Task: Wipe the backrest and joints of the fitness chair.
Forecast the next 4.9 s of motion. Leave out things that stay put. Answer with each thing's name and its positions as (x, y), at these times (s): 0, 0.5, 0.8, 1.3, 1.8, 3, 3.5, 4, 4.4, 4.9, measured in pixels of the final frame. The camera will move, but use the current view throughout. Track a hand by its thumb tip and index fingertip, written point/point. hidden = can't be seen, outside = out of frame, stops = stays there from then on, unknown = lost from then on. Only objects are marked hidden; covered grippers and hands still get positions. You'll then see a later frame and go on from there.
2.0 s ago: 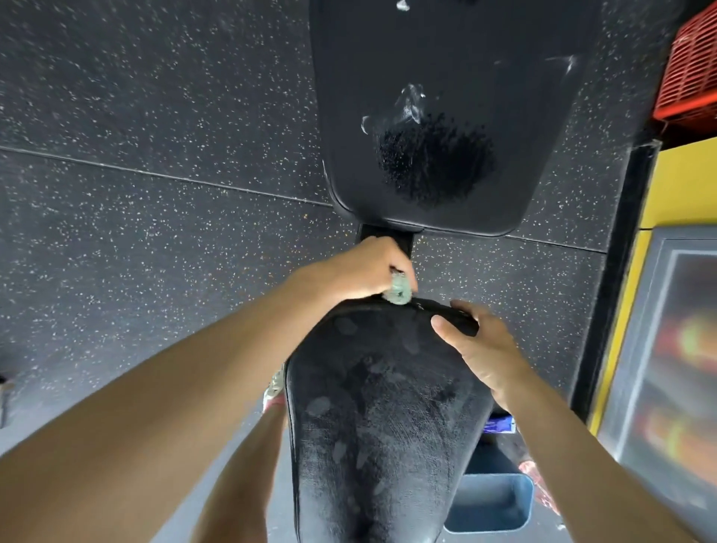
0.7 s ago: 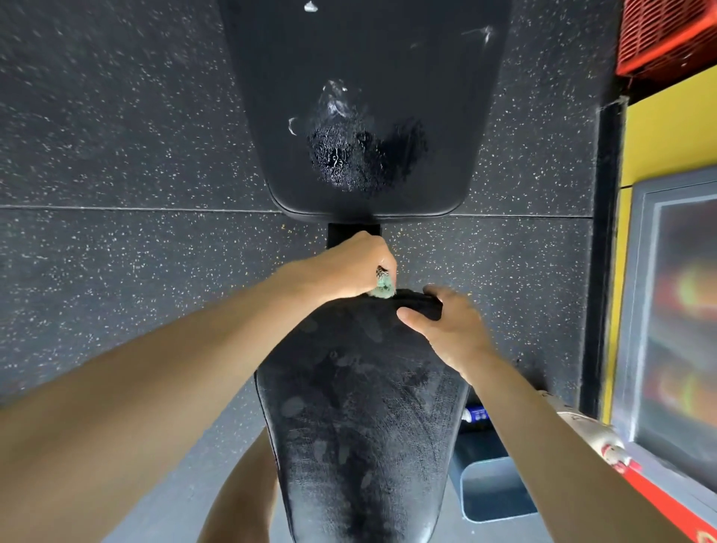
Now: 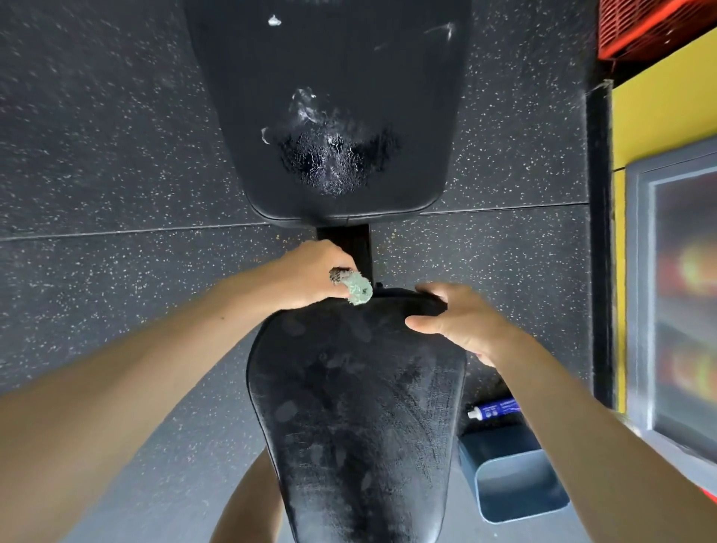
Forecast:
green scouring cloth: (355, 287) (390, 285) (417, 286) (405, 281) (345, 281) (307, 284) (261, 315) (253, 337) (244, 344) (236, 401)
left hand: (343, 287)/(353, 278) (373, 283)/(403, 291) (396, 282)/(430, 297) (384, 276)/(416, 291) (322, 279)/(357, 288) (285, 286)/(317, 285) (254, 321)/(274, 307) (248, 346)/(256, 324) (237, 358)/(250, 335) (238, 419)/(241, 395)
right hand: (405, 319)/(408, 289) (419, 329)/(418, 302) (427, 330)/(445, 286) (426, 329)/(436, 292) (413, 305)/(412, 293) (364, 257)/(361, 277) (307, 266)/(342, 308) (323, 306)/(318, 286) (314, 368)/(314, 322) (336, 454)/(323, 409)

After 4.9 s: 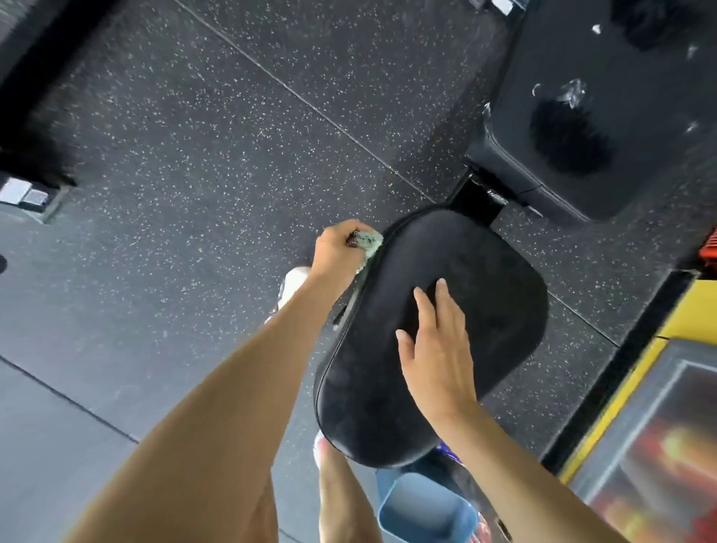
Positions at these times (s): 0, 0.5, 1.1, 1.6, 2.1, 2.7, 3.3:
green scouring cloth: (365, 242) (333, 308) (307, 375) (311, 419) (348, 461) (349, 459) (302, 423)
left hand: (349, 257)/(376, 239) (318, 315)/(340, 308) (291, 393)/(309, 372) (303, 439)/(310, 421) (341, 474)/(345, 459) (340, 476)/(339, 458) (297, 431)/(302, 429)
right hand: (403, 336)/(422, 296) (393, 390)/(408, 353) (423, 459)/(426, 409) (426, 471)/(424, 414) (437, 464)/(425, 424) (437, 455)/(423, 428) (439, 448)/(424, 427)

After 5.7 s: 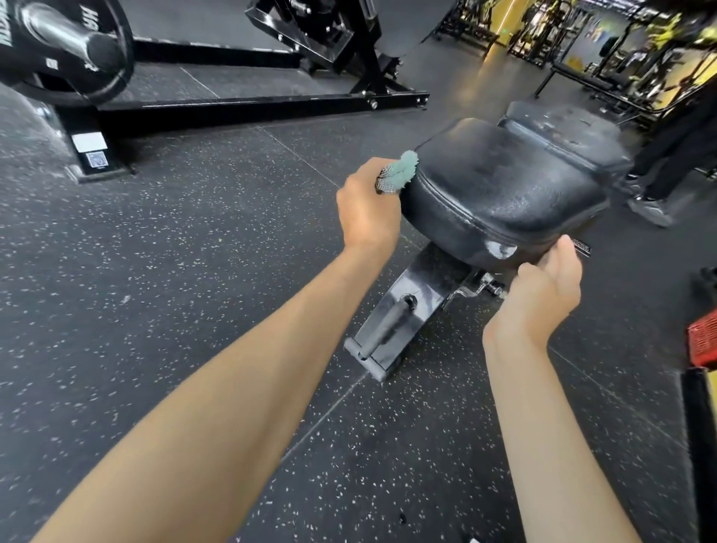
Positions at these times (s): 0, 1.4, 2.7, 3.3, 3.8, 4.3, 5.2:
green scouring cloth: (397, 174) (416, 247) (361, 294) (357, 302) (362, 307) (334, 317) (337, 308)
left hand: (382, 194)/(406, 174) (413, 247)/(417, 225) (350, 267)/(351, 267) (362, 274)/(354, 271) (360, 297)/(368, 273) (356, 309)/(336, 286) (317, 306)/(336, 277)
right hand: (521, 274)/(556, 237) (488, 295)/(514, 270) (389, 290)/(394, 278) (376, 298)/(387, 278) (370, 288)/(364, 290) (364, 280)/(358, 290) (339, 318)/(356, 292)

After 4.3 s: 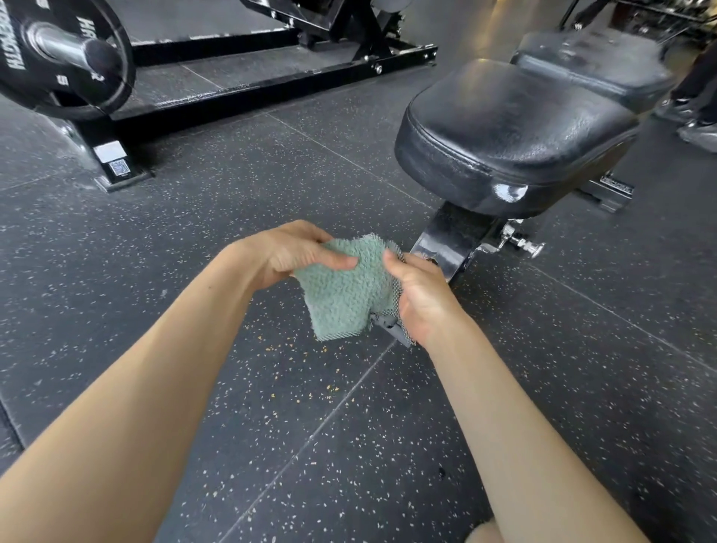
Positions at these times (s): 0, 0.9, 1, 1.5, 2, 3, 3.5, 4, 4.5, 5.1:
green scouring cloth: (348, 284) (352, 276) (353, 275) (361, 281) (383, 261) (396, 156) (421, 166) (425, 177) (465, 198) (542, 180)
left hand: (366, 272)/(348, 255) (331, 277)/(348, 246) (334, 273)/(345, 243) (361, 277)/(352, 262) (392, 290)/(384, 265) (366, 186)/(379, 142) (398, 195)/(414, 149) (397, 205)/(415, 164) (427, 221)/(462, 182) (534, 193)/(549, 189)
right hand: (372, 244)/(370, 256) (355, 286)/(369, 259) (358, 280)/(375, 261) (374, 261)/(384, 267) (387, 257)/(386, 259) (479, 233)/(565, 170) (482, 222)/(569, 173) (483, 216)/(567, 174) (534, 245)/(588, 188) (547, 224)/(528, 212)

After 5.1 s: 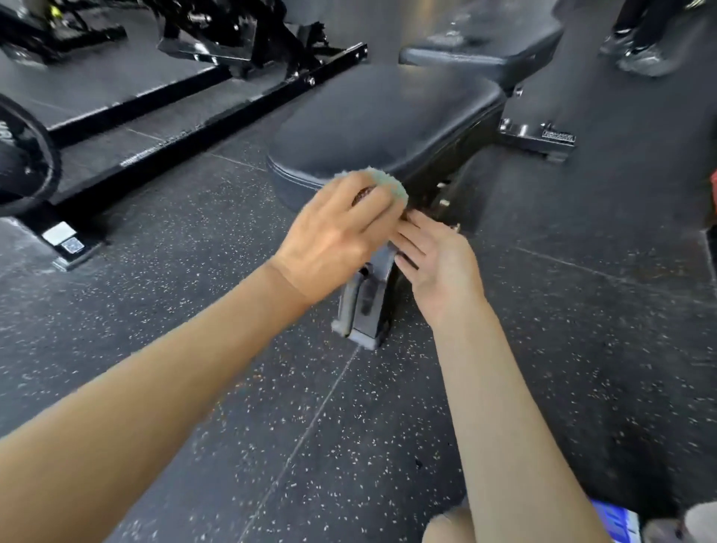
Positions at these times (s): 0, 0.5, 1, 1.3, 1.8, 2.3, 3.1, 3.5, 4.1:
green scouring cloth: (381, 187) (380, 206) (335, 222) (439, 219) hidden hidden (331, 213) (303, 217) (349, 222)
left hand: (376, 200)/(392, 192) (356, 214)/(375, 207) (314, 224)/(344, 207) (392, 200)/(403, 210) (455, 176)/(449, 184) (422, 208)/(416, 231) (305, 226)/(319, 226) (304, 240)/(313, 230) (333, 261)/(342, 217)
right hand: (415, 219)/(399, 211) (432, 204)/(388, 208) (429, 203)/(392, 214) (430, 209)/(395, 201) (456, 211)/(411, 207) (483, 211)/(428, 207) (432, 203)/(386, 215) (400, 207)/(367, 221) (424, 207)/(367, 226)

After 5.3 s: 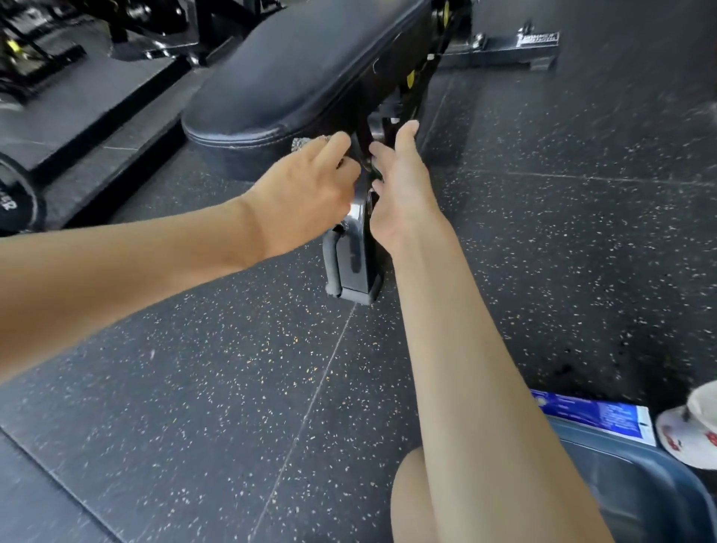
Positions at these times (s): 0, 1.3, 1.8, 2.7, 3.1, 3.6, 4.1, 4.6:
green scouring cloth: (305, 146) (255, 176) (213, 185) (220, 172) (187, 160) (183, 171) (221, 171) (330, 158)
left hand: (309, 170)/(302, 184) (245, 183)/(253, 182) (207, 217)/(202, 174) (223, 208)/(208, 173) (187, 187)/(182, 157) (188, 194)/(177, 164) (229, 214)/(218, 171) (305, 145)/(323, 146)
right hand: (403, 123)/(362, 148) (328, 143)/(302, 174) (310, 145)/(300, 173) (300, 144)/(291, 172) (297, 144)/(296, 167) (302, 145)/(299, 167) (302, 142)/(301, 163) (326, 166)/(319, 160)

